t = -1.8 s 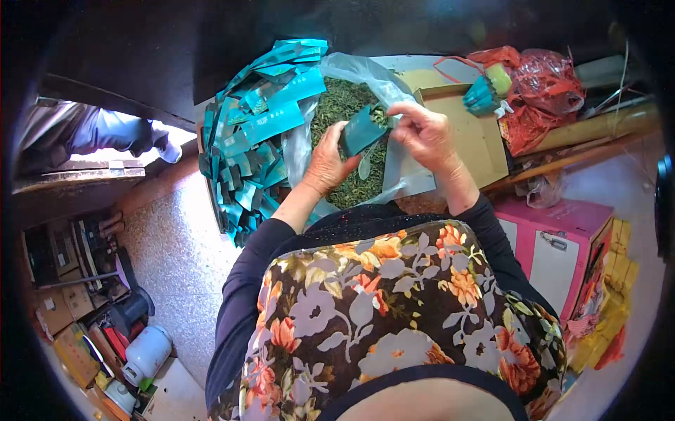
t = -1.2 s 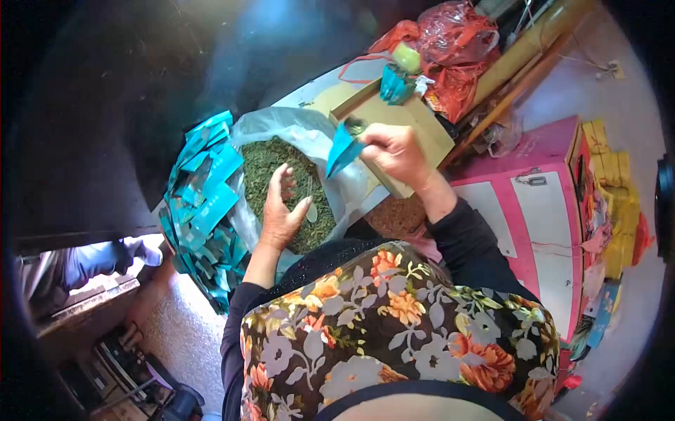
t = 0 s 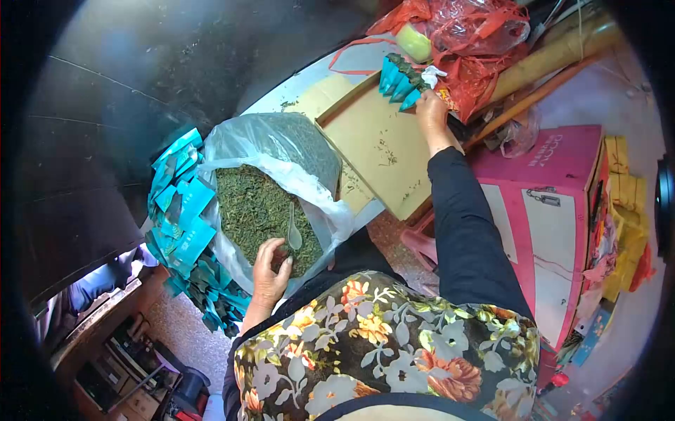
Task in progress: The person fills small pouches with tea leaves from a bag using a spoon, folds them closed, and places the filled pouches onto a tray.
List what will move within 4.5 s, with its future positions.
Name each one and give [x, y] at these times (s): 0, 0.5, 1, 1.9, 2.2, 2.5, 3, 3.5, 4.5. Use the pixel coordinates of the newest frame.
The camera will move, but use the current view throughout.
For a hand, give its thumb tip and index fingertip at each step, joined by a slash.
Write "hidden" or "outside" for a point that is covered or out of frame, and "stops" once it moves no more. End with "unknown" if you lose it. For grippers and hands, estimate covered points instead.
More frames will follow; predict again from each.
teal tea pouch: [196, 198] [196, 198] [196, 198] [209, 219] [215, 228] [222, 238] [243, 263] [240, 261] [235, 276]
left hand: [288, 263]/[283, 242] [286, 264]/[282, 245] [279, 275]/[273, 259] [200, 200]/[194, 182] [206, 205]/[194, 183] [232, 253]/[190, 229] [249, 283]/[217, 251] [259, 280]/[234, 253] [250, 296]/[225, 279]
right hand: [420, 97]/[422, 97] [421, 103]/[423, 96] [412, 103]/[418, 90] [291, 261]/[275, 261] [292, 257]/[278, 258] [283, 248]/[263, 238] [262, 278]/[250, 267] [250, 278]/[248, 273] [288, 220]/[284, 218]

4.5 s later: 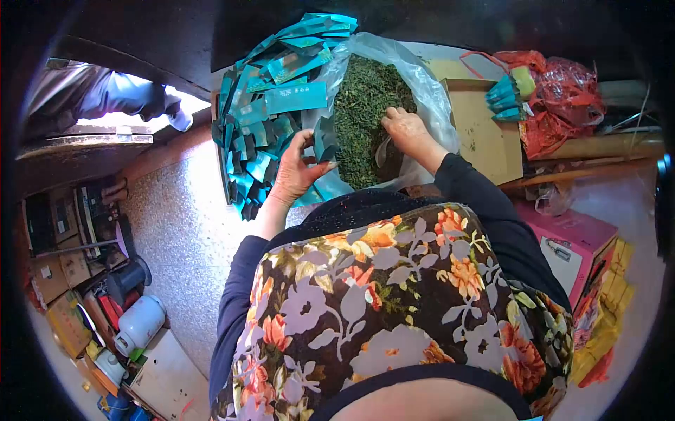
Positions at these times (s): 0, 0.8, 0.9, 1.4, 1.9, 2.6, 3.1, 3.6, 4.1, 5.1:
teal tea pouch: [325, 141] [325, 141] [325, 141] [325, 141] [342, 149] [367, 126] [367, 121] [377, 124] [366, 130] [354, 135]
clear plastic spoon: [383, 151] [372, 128] [378, 127] [381, 135] [374, 118] [408, 105] [411, 106] [402, 106] [392, 107] [381, 108]
right hand: [394, 130]/[391, 127] [394, 131]/[385, 128] [401, 134]/[390, 130] [391, 127]/[390, 129] [383, 114]/[379, 113] [421, 105]/[413, 103] [424, 108]/[416, 106] [403, 120]/[399, 118] [415, 113]/[407, 109] [392, 108]/[385, 106]

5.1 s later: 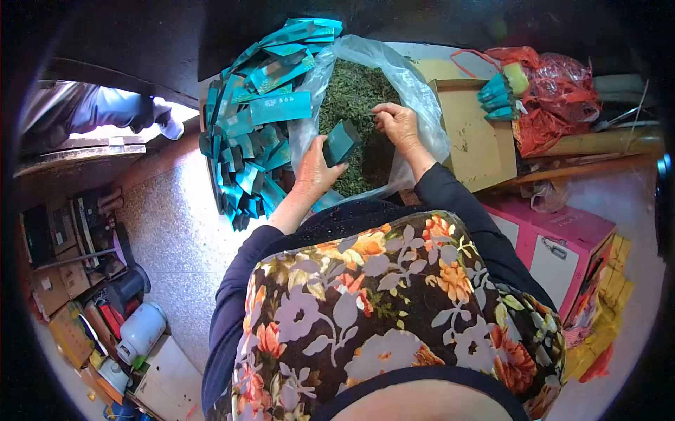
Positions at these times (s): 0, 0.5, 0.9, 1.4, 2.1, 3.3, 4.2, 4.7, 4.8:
teal tea pouch: [341, 143] [347, 135] [350, 133] [345, 137] [341, 143] [347, 138] [341, 141] stops
clear plastic spoon: [368, 114] [387, 111] [371, 126] [374, 110] [368, 114] [361, 120] [378, 104] [365, 119] [371, 117]
right hand: [379, 113]/[372, 111] [402, 112]/[392, 108] [385, 125]/[378, 122] [394, 113]/[391, 110] [376, 112]/[370, 110] [382, 130]/[376, 128] [392, 105]/[389, 105] [375, 117]/[368, 116] [382, 116]/[374, 115]

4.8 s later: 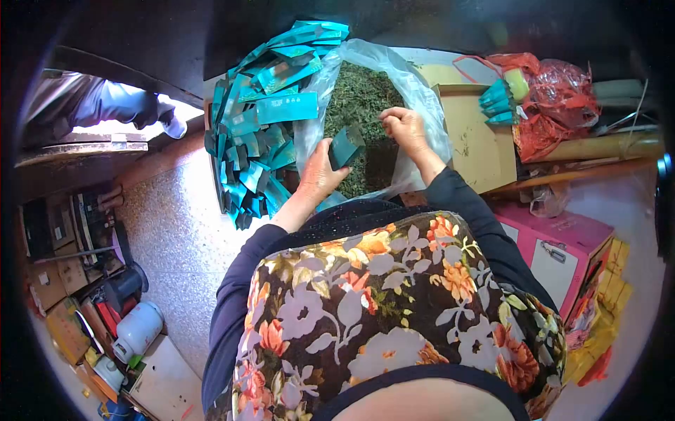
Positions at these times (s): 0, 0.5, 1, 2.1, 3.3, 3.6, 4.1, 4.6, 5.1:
teal tea pouch: [346, 146] [354, 136] [353, 138] [342, 147] [351, 135] stops
left hand: [350, 169]/[332, 140] [355, 158]/[340, 129] [359, 159]/[342, 128] [350, 166]/[331, 137] [356, 154]/[341, 124] stops
right hand: [387, 119]/[379, 118] [395, 125]/[390, 123] [383, 139]/[383, 140] [374, 125]/[370, 125] [397, 125]/[391, 125] [396, 126]/[392, 125] [399, 124]/[392, 121] [401, 119]/[394, 115] [374, 122]/[365, 110]

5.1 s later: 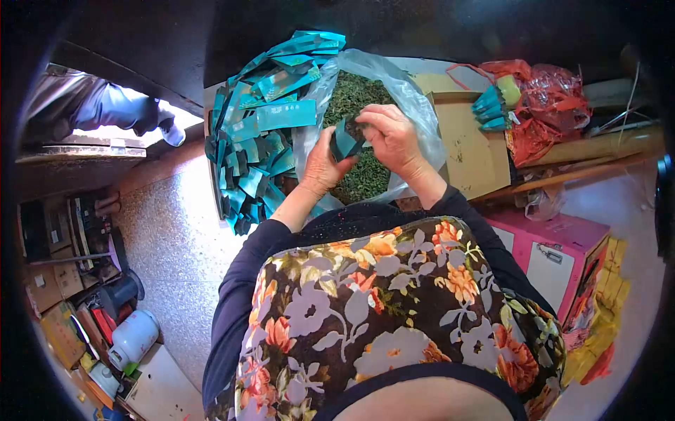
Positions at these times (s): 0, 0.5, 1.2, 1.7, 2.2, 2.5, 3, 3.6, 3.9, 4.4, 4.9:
teal tea pouch: [346, 139] [342, 141] [352, 127] [360, 138] [393, 145] [484, 142] [496, 140] [489, 133] stops
left hand: [357, 161]/[339, 131] [354, 161]/[335, 129] [351, 155]/[332, 122] [359, 166]/[345, 128] [384, 171]/[378, 131] [372, 160]/[371, 119] [364, 175]/[363, 147] [351, 175]/[352, 153] [352, 175]/[354, 154] [347, 176]/[349, 155] [346, 177]/[350, 157]
right hand: [370, 128]/[362, 116] [368, 135]/[357, 123] [376, 134]/[374, 127] [382, 154]/[377, 131] [423, 164]/[424, 158] [497, 159]/[498, 161] [506, 141]/[505, 142] [498, 136]/[497, 133] [495, 140]/[498, 137] stops

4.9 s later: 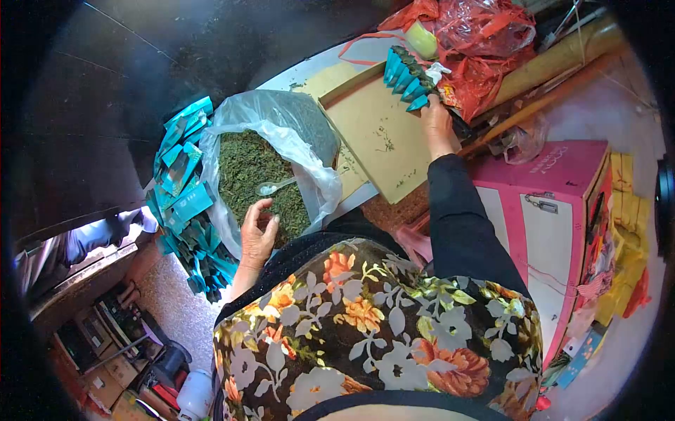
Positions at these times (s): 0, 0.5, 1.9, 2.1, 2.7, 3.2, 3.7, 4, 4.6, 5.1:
teal tea pouch: [419, 103] [418, 106] [416, 104] [415, 102] [416, 104] [417, 105] [411, 108] [404, 114] [358, 153] [358, 153]
teal tea pouch: [192, 203] [192, 203] [192, 203] [192, 203] [192, 203] [192, 203] [192, 203] [192, 203] [187, 211] [216, 237]
left hand: [275, 220]/[269, 201] [275, 219]/[270, 201] [99, 276]/[89, 272] [190, 239]/[163, 229] [232, 235]/[214, 216] [239, 235]/[222, 216] [244, 238]/[232, 221] [202, 227]/[178, 208] [196, 217]/[179, 199] [241, 245]/[216, 219]
right hand: [426, 105]/[430, 100] [426, 107]/[429, 106] [428, 103]/[429, 104] [427, 100]/[428, 100] [427, 102]/[428, 95] [430, 105]/[431, 95] [423, 113]/[427, 100] [417, 123]/[417, 105] [350, 155]/[335, 130] [246, 231]/[221, 219]

